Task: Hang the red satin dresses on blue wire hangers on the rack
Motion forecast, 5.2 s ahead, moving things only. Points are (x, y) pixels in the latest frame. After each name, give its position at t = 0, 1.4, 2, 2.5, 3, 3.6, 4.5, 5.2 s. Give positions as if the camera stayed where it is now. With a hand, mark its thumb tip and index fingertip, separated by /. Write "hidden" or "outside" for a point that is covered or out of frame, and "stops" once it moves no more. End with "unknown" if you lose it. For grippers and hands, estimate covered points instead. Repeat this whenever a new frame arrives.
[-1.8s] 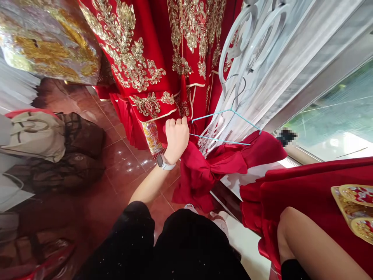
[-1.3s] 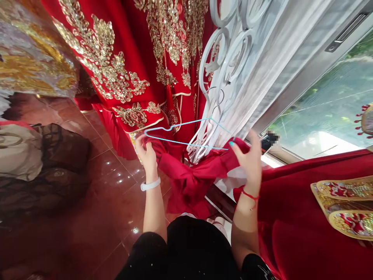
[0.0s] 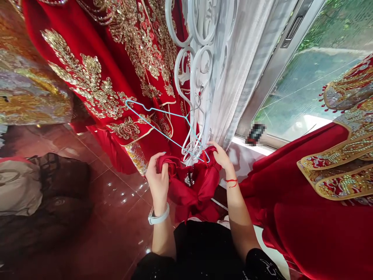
red satin dress: (191, 191) (191, 194) (190, 193) (190, 192) (191, 194) (189, 193) (195, 190) (198, 198)
blue wire hanger: (178, 128) (177, 128) (182, 129) (177, 127) (176, 128) (179, 127) (186, 132) (194, 134)
left hand: (165, 163)/(166, 155) (170, 164)/(171, 158) (164, 165)/(165, 158) (166, 164)/(166, 158) (166, 165)/(167, 158) (166, 165)/(166, 158) (165, 164)/(166, 157) (148, 168)/(152, 164)
right hand: (213, 155)/(205, 149) (205, 153)/(201, 153) (216, 155)/(213, 157) (208, 151)/(206, 154) (203, 152)/(200, 153) (203, 153)/(203, 149) (222, 155)/(222, 150) (235, 177)/(240, 184)

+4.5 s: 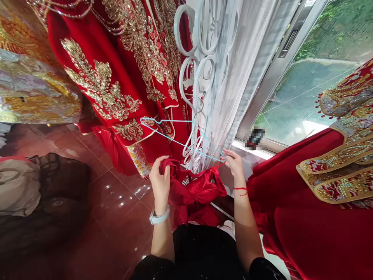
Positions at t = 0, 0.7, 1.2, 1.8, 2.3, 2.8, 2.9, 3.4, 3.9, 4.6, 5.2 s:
red satin dress: (195, 191) (198, 199) (199, 192) (198, 194) (194, 192) (192, 187) (194, 187) (197, 187) (196, 187) (194, 189) (197, 187)
blue wire hanger: (188, 134) (195, 136) (197, 135) (194, 135) (194, 135) (201, 137) (200, 138) (199, 135) stops
left hand: (167, 165)/(168, 158) (150, 169)/(153, 165) (150, 175)/(150, 172) (170, 186)/(169, 185) (155, 188)/(156, 193) (158, 155)/(157, 150) (165, 149)/(164, 146) (168, 154)/(170, 145) (169, 189)/(167, 190) (151, 158)/(154, 155) (172, 164)/(166, 154)
right hand: (223, 157)/(222, 152) (235, 180)/(240, 187) (234, 164)/(235, 156) (221, 150)/(218, 147) (220, 145)/(222, 144) (233, 138)/(226, 137) (232, 139)/(225, 137) (203, 145)/(199, 138) (174, 155)/(169, 155) (177, 158)/(173, 159) (178, 158)/(173, 158)

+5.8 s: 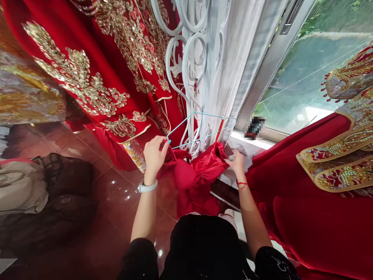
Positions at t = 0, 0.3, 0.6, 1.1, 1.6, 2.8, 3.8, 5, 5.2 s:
red satin dress: (197, 179) (197, 179) (198, 178) (202, 177) (201, 174) (192, 178) (199, 171) (203, 172) (204, 173)
left hand: (168, 142)/(168, 142) (169, 141)/(169, 141) (169, 141)/(169, 141) (169, 140)/(170, 142) (170, 141)/(171, 142) (155, 153)/(151, 148) (206, 140)/(208, 134) (220, 141)/(223, 138) (219, 138)/(222, 133)
right hand: (226, 159)/(229, 152) (232, 159)/(235, 160) (246, 146)/(251, 144) (237, 126)/(254, 100) (231, 131)/(232, 109) (167, 149)/(166, 150) (233, 141)/(232, 137) (230, 124)/(224, 127) (233, 130)/(233, 126)

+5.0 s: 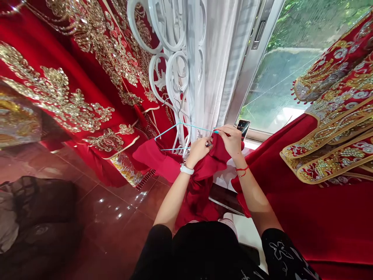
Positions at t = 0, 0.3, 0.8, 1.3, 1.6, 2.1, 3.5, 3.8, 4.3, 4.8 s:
red satin dress: (197, 179) (198, 179) (198, 180) (189, 179) (188, 179) (188, 180) (190, 181) (189, 189) (192, 195) (192, 192)
left hand: (211, 145)/(213, 142) (209, 143)/(212, 138) (210, 149)/(212, 144) (151, 148)/(142, 137) (150, 148)/(144, 139) (146, 148)/(145, 143) (128, 162)/(132, 157) (141, 172)/(144, 172) (147, 178)/(149, 179) (140, 159)/(141, 156)
right hand: (218, 129)/(213, 132) (221, 135)/(221, 130) (232, 155)/(228, 154) (208, 137)/(207, 130) (213, 137)/(207, 131) (213, 136)/(210, 130) (227, 142)/(221, 140) (225, 157)/(221, 158) (230, 164)/(228, 169) unknown

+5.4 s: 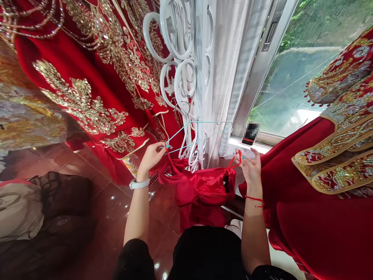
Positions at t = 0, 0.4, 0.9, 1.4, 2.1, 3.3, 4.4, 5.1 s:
red satin dress: (199, 191) (205, 190) (207, 188) (203, 186) (200, 189) (196, 192) (193, 188) (198, 185)
blue wire hanger: (194, 135) (193, 143) (191, 142) stops
left hand: (168, 148)/(169, 151) (167, 155)/(167, 155) (165, 154)/(163, 158) (165, 154)/(163, 158) (166, 154)/(166, 153) (146, 172)/(142, 171) (163, 171)/(156, 157) (164, 150)/(165, 151)
right hand: (241, 158)/(249, 150) (251, 149)/(269, 139) (247, 136)/(267, 115) (241, 132)/(265, 112) (217, 137)/(213, 125) (167, 159)/(166, 161) (171, 160)/(168, 159) (237, 163)/(236, 166)

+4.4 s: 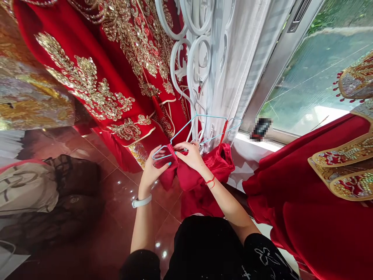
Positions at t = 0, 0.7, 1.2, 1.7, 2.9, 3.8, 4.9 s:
red satin dress: (198, 180) (203, 178) (205, 176) (205, 176) (199, 174) (200, 173) (209, 171)
left hand: (169, 161)/(161, 147) (170, 140)/(171, 141) (170, 138)/(172, 140) (172, 140)/(174, 143) (157, 161)/(155, 158) (160, 141)/(164, 138) (227, 142)/(227, 135)
right hand: (177, 151)/(174, 150) (244, 158)/(243, 161) (253, 137)/(252, 133) (237, 133)/(234, 133) (168, 149)/(168, 149) (169, 148)/(168, 150) (245, 144)/(243, 142)

